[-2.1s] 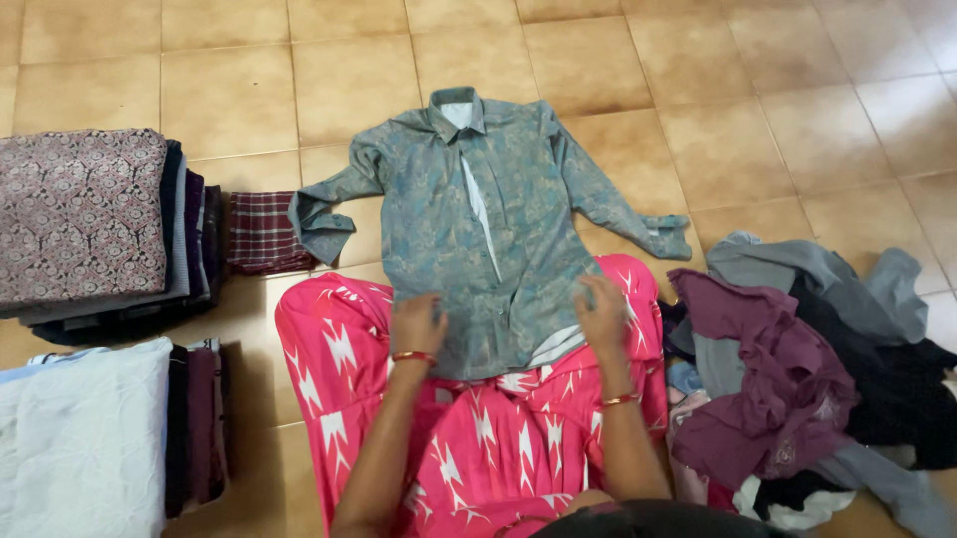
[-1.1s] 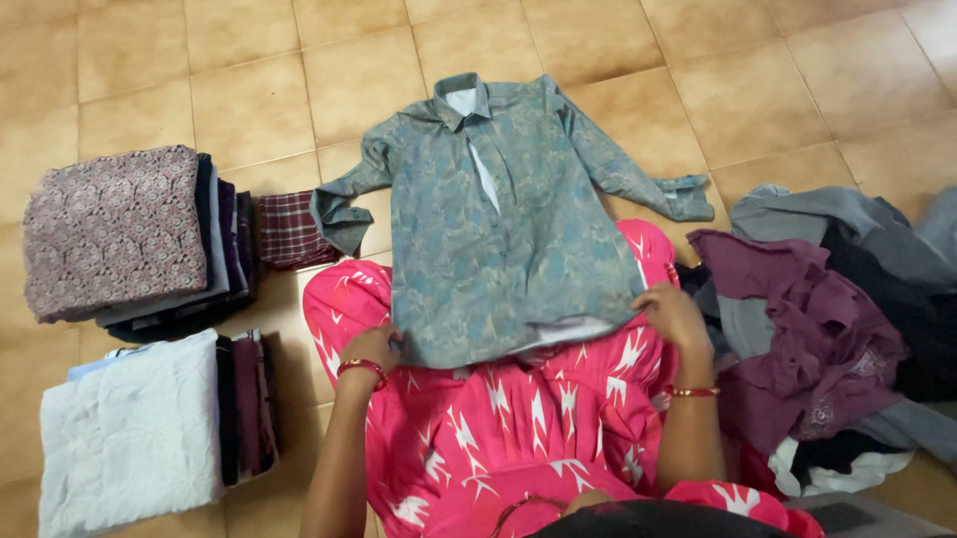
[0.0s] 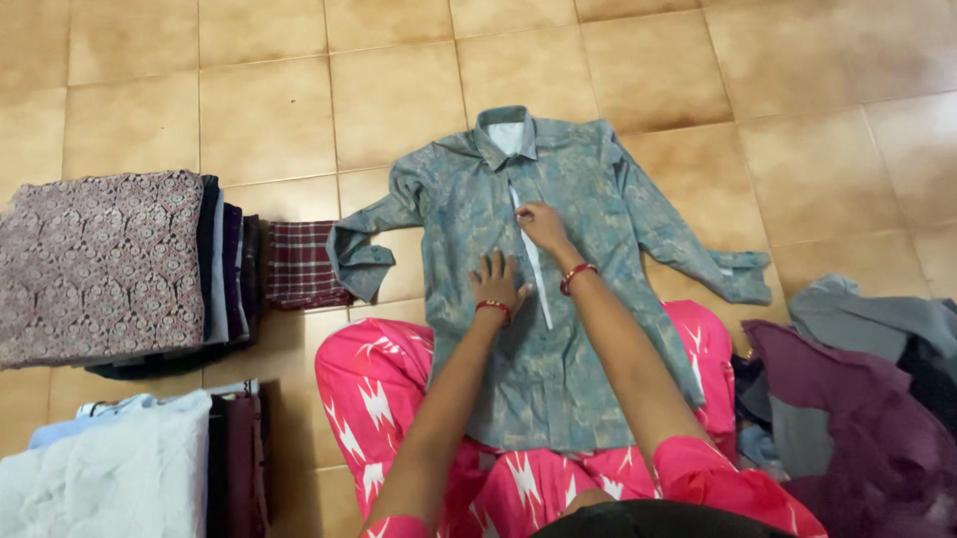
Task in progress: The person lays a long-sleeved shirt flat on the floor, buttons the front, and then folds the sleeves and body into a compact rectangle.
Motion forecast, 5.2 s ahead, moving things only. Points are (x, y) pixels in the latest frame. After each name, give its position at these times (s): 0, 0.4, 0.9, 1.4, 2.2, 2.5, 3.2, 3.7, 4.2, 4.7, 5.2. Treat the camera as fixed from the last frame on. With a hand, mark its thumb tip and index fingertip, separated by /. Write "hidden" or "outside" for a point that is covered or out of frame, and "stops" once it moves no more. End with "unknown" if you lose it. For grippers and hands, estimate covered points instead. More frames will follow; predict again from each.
left hand: (532, 291)/(510, 257) (538, 293)/(505, 257) (543, 295)/(510, 256) (538, 299)/(518, 265) (532, 308)/(519, 270) (531, 314)/(523, 272) (527, 327)/(516, 283) (526, 328)/(521, 290) (520, 302)/(521, 294) (526, 295)/(520, 292) (524, 291)/(526, 294)
right hand: (518, 216)/(516, 210) (493, 205)/(509, 205) (500, 186)/(499, 175) (523, 200)/(518, 186) (502, 188)/(507, 170) (540, 259)/(539, 256) (532, 306)/(547, 278) (533, 298)/(530, 293) (530, 303)/(535, 295) (526, 302)/(532, 298) (527, 293)/(528, 295)

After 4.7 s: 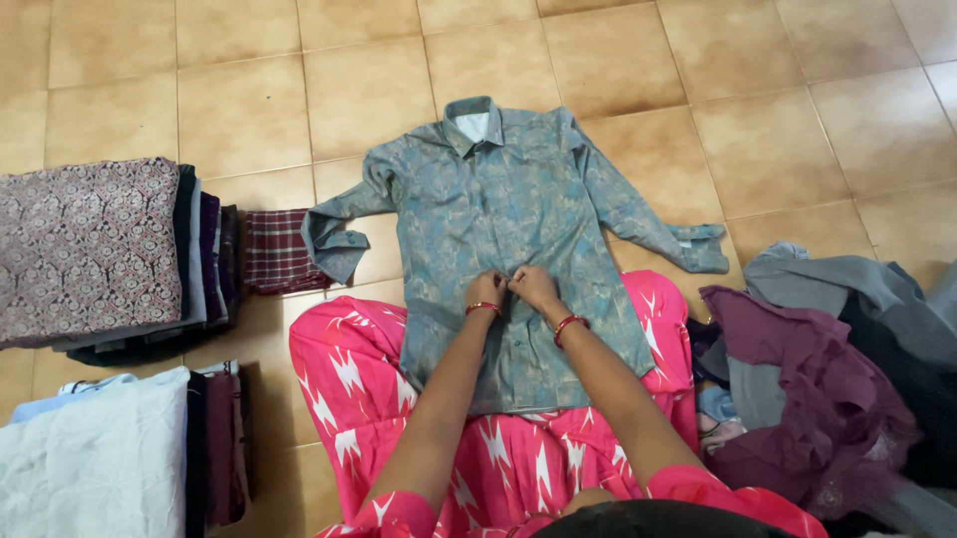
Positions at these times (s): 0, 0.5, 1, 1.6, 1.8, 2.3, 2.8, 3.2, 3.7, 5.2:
right hand: (506, 283)/(513, 281) (508, 276)/(509, 278) (504, 272)/(504, 271) (508, 270)/(508, 270) (512, 271)/(510, 269) (510, 270)/(508, 268) (510, 263)/(504, 268) (506, 269)/(504, 266) (505, 273)/(507, 268) (509, 280)/(508, 270)

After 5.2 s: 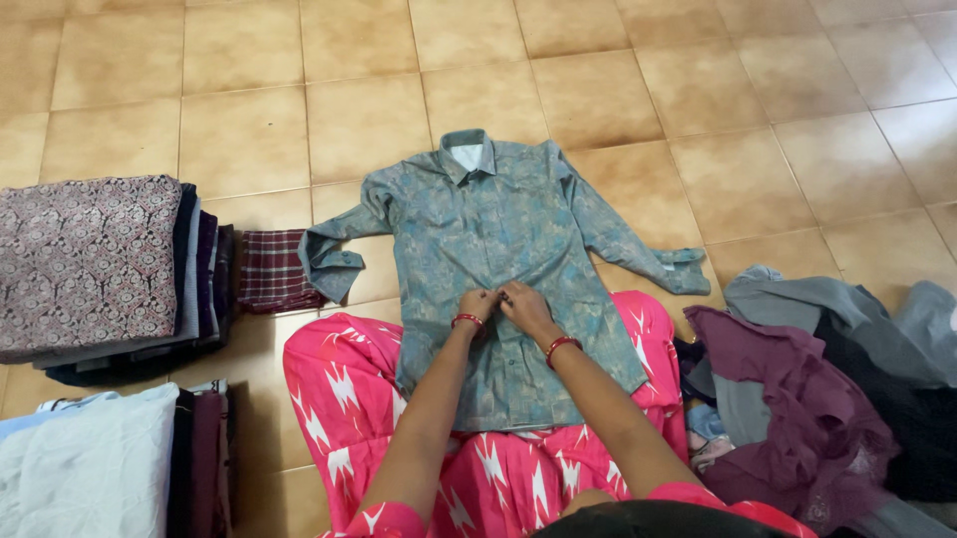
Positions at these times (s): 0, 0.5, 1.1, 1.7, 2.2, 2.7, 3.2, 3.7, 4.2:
blue-grey patterned long-sleeved shirt: (492, 273) (496, 273) (499, 280) (498, 287) (495, 289) (496, 290) (497, 301) stops
left hand: (505, 285)/(500, 295) (499, 292)/(495, 298) (435, 320)/(414, 310) (412, 350)/(412, 343) (456, 287)/(453, 276) (483, 284)/(485, 274) (487, 295)/(483, 292) (488, 287)/(476, 283) (491, 280)/(497, 288)
right hand: (503, 302)/(502, 292) (499, 299)/(501, 294) (586, 288)/(603, 269) (604, 311)/(606, 301) (533, 272)/(538, 253) (490, 278)/(493, 258) (491, 286)/(493, 283) stops

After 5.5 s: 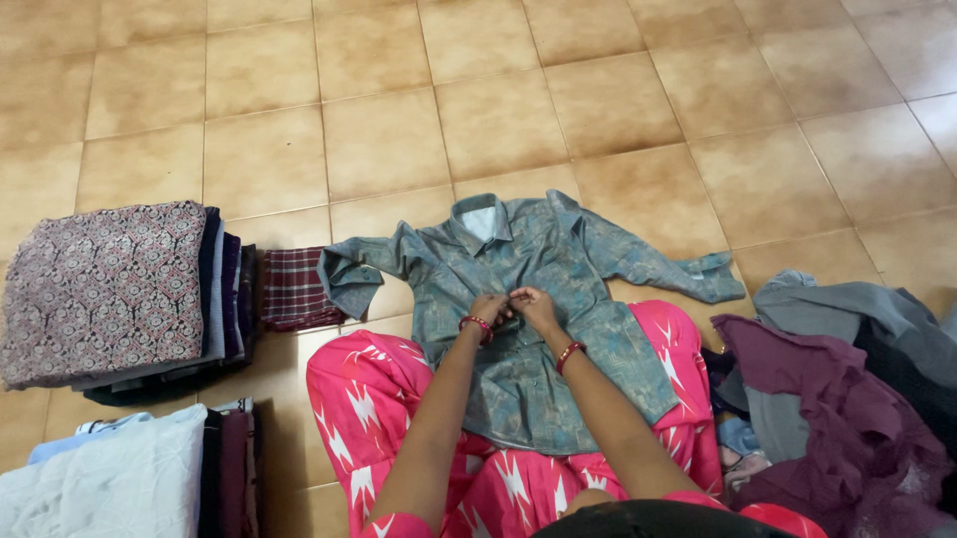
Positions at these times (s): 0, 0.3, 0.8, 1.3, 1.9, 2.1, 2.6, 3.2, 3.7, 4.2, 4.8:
blue-grey patterned long-sleeved shirt: (514, 317) (514, 317) (512, 316) (512, 317) (521, 318) (514, 307) (449, 278) (534, 232) (542, 246) (539, 254) (498, 262)
left hand: (509, 289)/(513, 301) (508, 290)/(513, 301) (505, 289)/(509, 305) (500, 288)/(497, 288) (519, 338)/(530, 304) (478, 288)/(478, 268) (379, 271)/(359, 259) (428, 267)/(420, 241) (432, 312)/(431, 307) (499, 278)/(493, 253) (416, 306)/(389, 261)
right hand: (506, 294)/(505, 289) (508, 298)/(508, 291) (509, 302)/(508, 293) (502, 299)/(510, 288) (534, 308)/(536, 296) (520, 323)/(525, 306) (486, 353)/(484, 312) (620, 261)/(638, 229) (630, 274)/(637, 245) (638, 264)/(627, 247) (665, 269)/(666, 262)

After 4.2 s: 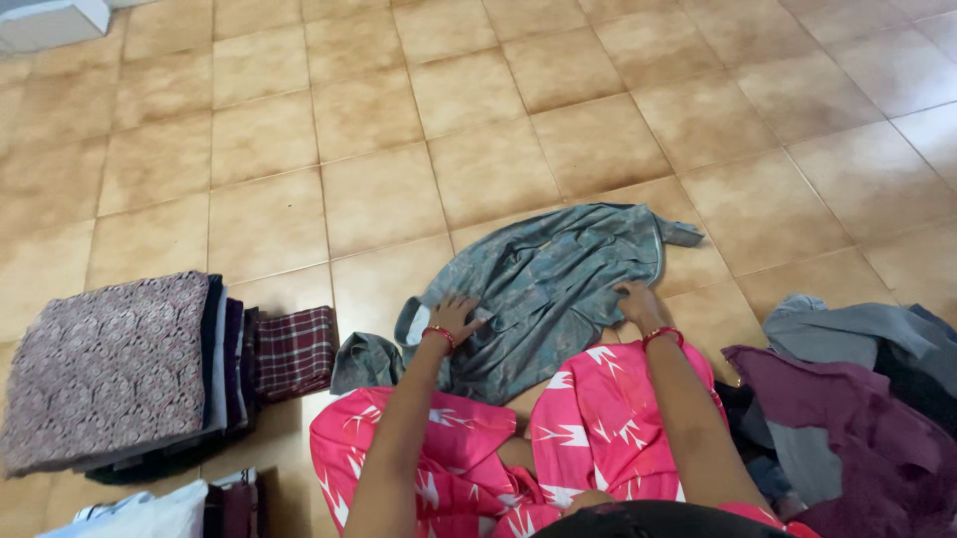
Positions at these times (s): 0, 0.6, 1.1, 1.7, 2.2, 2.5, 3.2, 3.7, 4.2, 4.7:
blue-grey patterned long-sleeved shirt: (523, 294) (484, 306) (488, 306) (501, 306) (487, 307) (465, 114) (483, 227) (484, 225) (485, 227) (479, 241)
left hand: (486, 322)/(479, 297) (405, 356)/(376, 312) (394, 331)/(377, 321) (374, 314)/(367, 319) (367, 293)/(356, 299) (269, 124)/(277, 120) (374, 316)/(366, 297) (391, 321)/(370, 297) (385, 330)/(378, 327) (386, 318)/(381, 318)
right hand: (624, 297)/(611, 281) (651, 300)/(652, 293) (626, 297)/(652, 277) (627, 277)/(645, 253) (599, 214)/(618, 203) (660, 86)/(667, 79) (641, 261)/(654, 244) (619, 263)/(636, 240) (618, 263)/(626, 237) (439, 322)/(424, 316)

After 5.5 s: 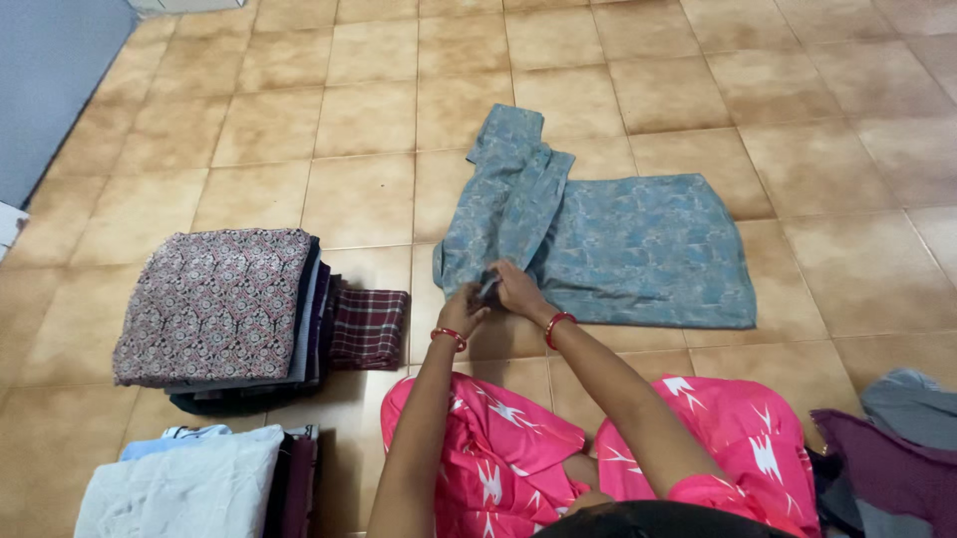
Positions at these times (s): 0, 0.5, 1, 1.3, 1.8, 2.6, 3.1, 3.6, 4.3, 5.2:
blue-grey patterned long-sleeved shirt: (580, 251) (577, 254) (580, 260) (579, 260) (585, 271) (592, 292) (585, 283) (592, 277) (580, 271) (560, 276)
left hand: (487, 310)/(480, 289) (470, 321)/(464, 318) (459, 321)/(452, 322) (464, 331)/(458, 329) (467, 347)/(458, 342) (478, 325)/(472, 323) (572, 394)/(570, 383) (569, 260)/(568, 246) (570, 225)/(558, 199) (678, 210)/(674, 202)
right hand: (499, 284)/(490, 269) (576, 304)/(574, 301) (749, 294)/(753, 291) (734, 304)/(751, 296) (765, 311)/(786, 322) (719, 317)/(744, 296) (680, 310)/(693, 290) (591, 349)/(584, 343) (567, 365)/(561, 357) (737, 327)/(740, 331)

